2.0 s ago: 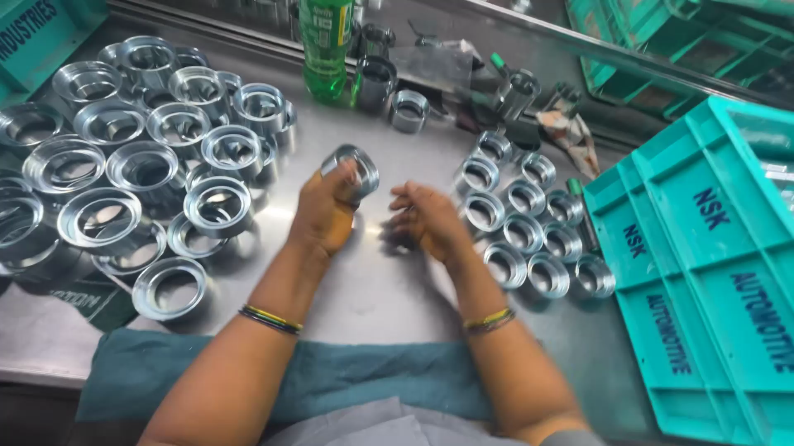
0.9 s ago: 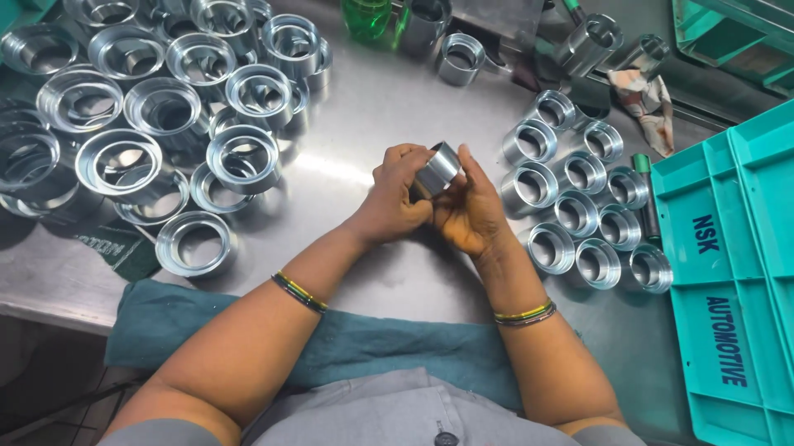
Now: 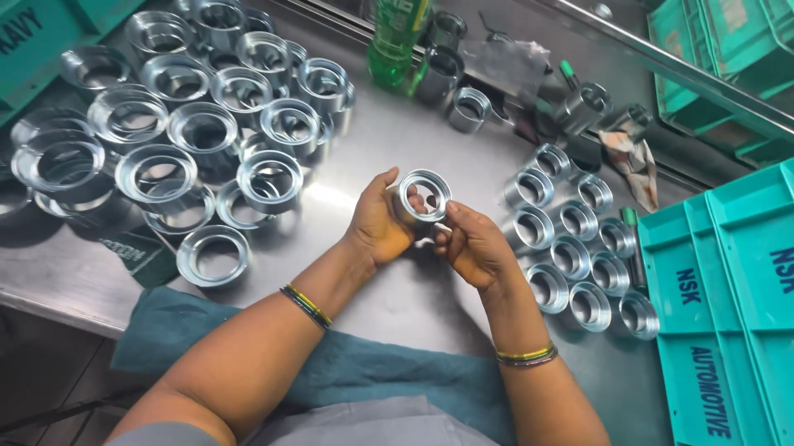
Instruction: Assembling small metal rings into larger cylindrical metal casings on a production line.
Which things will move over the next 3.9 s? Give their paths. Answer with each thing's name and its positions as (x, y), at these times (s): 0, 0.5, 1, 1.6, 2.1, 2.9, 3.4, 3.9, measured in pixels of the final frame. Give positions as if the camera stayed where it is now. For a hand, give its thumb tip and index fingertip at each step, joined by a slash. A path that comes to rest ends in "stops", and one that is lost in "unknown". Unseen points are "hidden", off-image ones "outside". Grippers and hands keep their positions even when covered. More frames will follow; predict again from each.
shiny steel ring: (422, 197) (589, 217) (625, 237) stops
shiny steel ring: (269, 181) (290, 162) (413, 161) (459, 193) (460, 209) (445, 195) (430, 213) (556, 231)
left hand: (406, 178)/(410, 189) (315, 195)/(277, 179) (420, 188)/(420, 167) (441, 239)/(451, 194) (439, 240)/(455, 195) (430, 187)/(435, 189) (399, 183)/(435, 192) (440, 225)/(434, 191)
right hand: (453, 203)/(435, 205) (554, 228)/(570, 223) (474, 186)/(461, 180) (444, 197)/(448, 174) (476, 191)/(445, 189) (472, 195)/(445, 203) (446, 239)/(443, 199) (527, 244)/(538, 243)

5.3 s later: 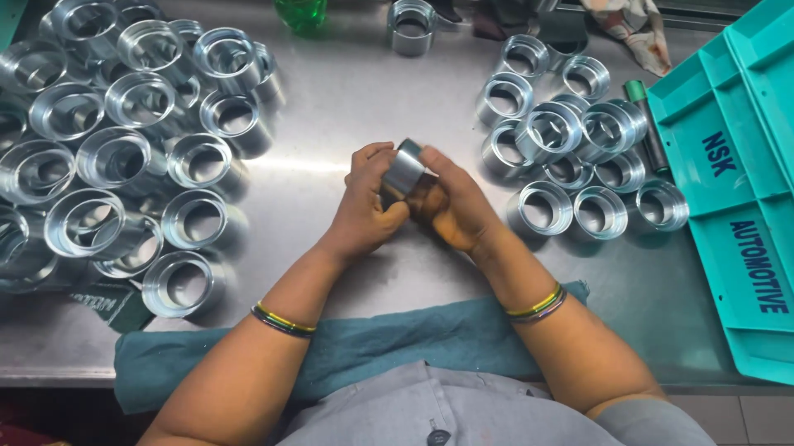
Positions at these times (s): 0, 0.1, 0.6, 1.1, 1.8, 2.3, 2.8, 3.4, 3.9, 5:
shiny steel ring: (403, 168) (408, 171) (417, 172) (384, 161) (453, 127) (466, 121) stops
shiny steel ring: (234, 121) (234, 121) (234, 121) (234, 121) (313, 152) (421, 170) (416, 173) (422, 177) (400, 204) (499, 187)
shiny steel ring: (228, 58) (228, 58) (228, 58) (228, 58) (228, 58) (228, 58) (228, 58) (228, 58) (228, 58) (275, 101)
left hand: (401, 205)/(398, 152) (404, 211)/(408, 155) (406, 214)/(414, 158) (344, 148)/(367, 163) (344, 167)/(327, 159) (412, 213)/(418, 165) (409, 212)/(412, 163) (412, 215)/(419, 165) (370, 151)/(395, 182) (310, 104)/(288, 98)
right hand: (431, 151)/(400, 152) (432, 153)/(405, 158) (440, 146)/(405, 159) (425, 169)/(403, 171) (440, 160)/(434, 140) (430, 159)/(420, 140) (401, 187)/(414, 136) (440, 145)/(411, 154) (426, 165)/(419, 184) (429, 339)/(445, 312)

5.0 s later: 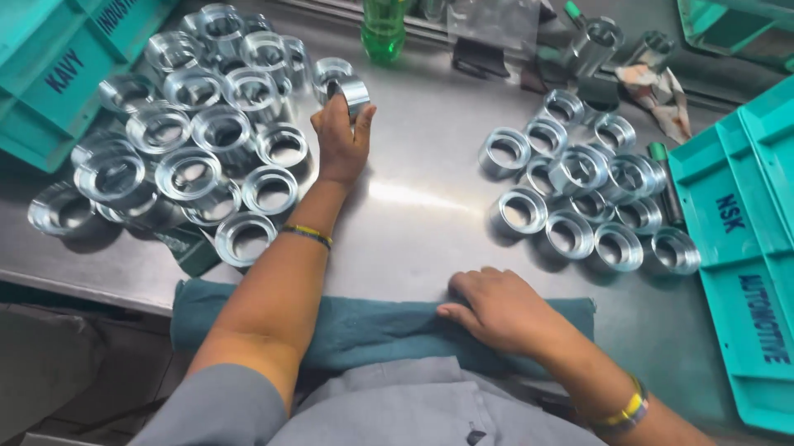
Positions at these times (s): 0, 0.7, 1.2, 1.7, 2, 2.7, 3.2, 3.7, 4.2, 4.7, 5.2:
shiny steel ring: (351, 97) (387, 98) (417, 133) (426, 144) (423, 135) (430, 134) (427, 136) (423, 141) (519, 120) stops
shiny steel ring: (331, 77) (331, 77) (331, 77) (331, 77) (331, 77) (331, 77) (331, 77) (331, 77) (344, 115) (419, 135) (421, 133)
left hand: (373, 108)/(356, 102) (398, 98)/(400, 104) (418, 167)/(423, 125) (421, 175)/(427, 135) (421, 166)/(423, 124) (428, 168)/(435, 129) (429, 168)/(434, 124) (378, 111)/(370, 96) (371, 134)/(356, 126) (419, 162)/(418, 121) (425, 165)/(436, 128)
right hand: (442, 310)/(457, 293) (449, 105)/(438, 101) (434, 116)/(413, 126) (442, 116)/(419, 130) (437, 111)/(414, 115) (422, 141)/(431, 110) (446, 112)/(427, 108) (422, 168)/(431, 157) (476, 122)/(490, 102) (411, 135)/(426, 105) (445, 107)/(420, 119)

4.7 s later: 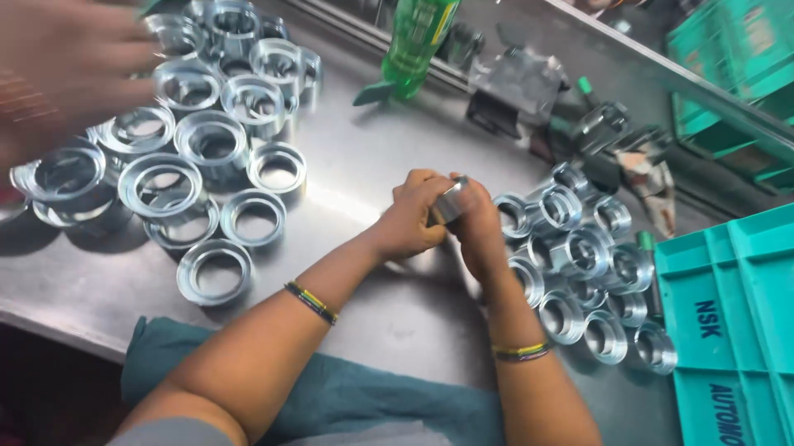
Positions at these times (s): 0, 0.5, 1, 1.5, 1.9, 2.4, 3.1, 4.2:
shiny steel ring: (453, 201) (457, 200) (456, 206) (441, 217) (573, 292) (624, 307) stops
shiny steel ring: (277, 170) (277, 170) (277, 170) (277, 170) (375, 179) (455, 192) (471, 205) (453, 202)
left hand: (442, 224)/(450, 181) (450, 231)/(471, 194) (445, 235)/(466, 191) (433, 171)/(418, 185) (409, 195)/(392, 156) (449, 222)/(457, 193) (449, 236)/(465, 192) (425, 178)/(440, 188)
right hand: (444, 198)/(463, 166) (488, 178)/(454, 180) (483, 183)/(451, 183) (465, 220)/(454, 223) (550, 313)/(565, 303) (482, 194)/(452, 202) (492, 190)/(460, 186) (447, 225)/(459, 193)

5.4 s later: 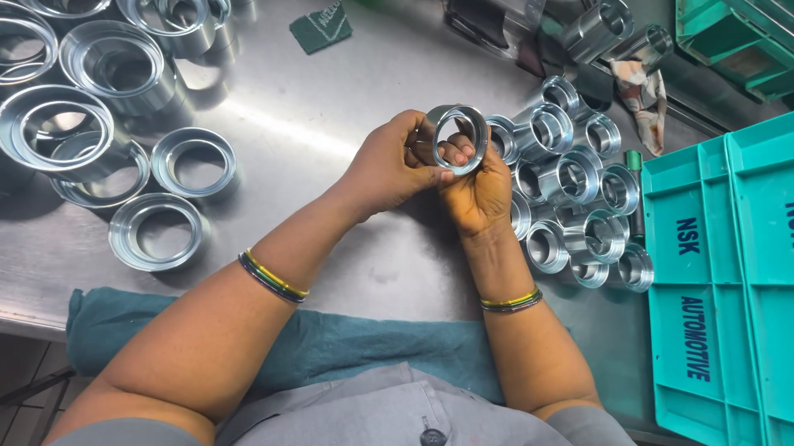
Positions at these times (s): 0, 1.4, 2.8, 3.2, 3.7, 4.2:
shiny steel ring: (455, 139) (572, 235) stops
shiny steel ring: (113, 61) (336, 61) (433, 144) (438, 137) (417, 126) (387, 137)
left hand: (449, 177)/(432, 138) (363, 95)/(356, 52) (408, 185)/(433, 130) (410, 177)/(432, 120) (421, 139)/(418, 121) (354, 101)/(392, 108)
right hand: (491, 128)/(469, 135) (447, 119)/(448, 92) (460, 116)/(431, 124) (427, 142)/(438, 98) (456, 134)/(425, 133) (404, 169)/(424, 111)

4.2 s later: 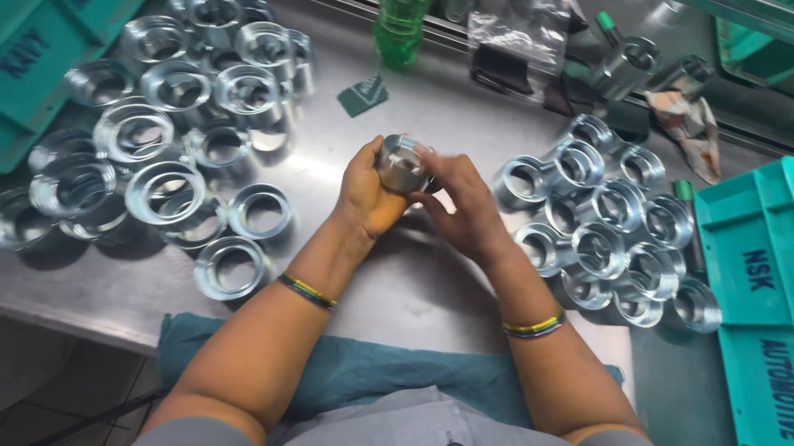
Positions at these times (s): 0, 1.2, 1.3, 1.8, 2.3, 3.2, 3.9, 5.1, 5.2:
shiny steel ring: (404, 165) hidden hidden (512, 206) (512, 206) (512, 206) hidden hidden hidden
shiny steel ring: (248, 93) (355, 119) (401, 141) (452, 159) (456, 164) (451, 171) (428, 153) (481, 209) (485, 203)
shiny steel ring: (221, 149) (221, 149) (221, 149) (221, 149) (221, 149) (221, 149) (221, 149) (317, 147) (344, 138)
left hand: (377, 138)/(411, 140) (375, 122)/(365, 106) (409, 147)/(408, 127) (440, 189)/(448, 149) (446, 202)/(456, 155) (446, 204)/(453, 169) (390, 124)/(416, 133) (342, 144)/(334, 108) (354, 159)/(342, 134)
right hand: (424, 191)/(436, 139) (435, 184)/(440, 165) (429, 166)/(431, 146) (425, 179)/(463, 128) (437, 170)/(464, 126) (453, 161)/(451, 138) (433, 186)/(458, 123) (476, 191)/(482, 172) (450, 185)/(454, 167)

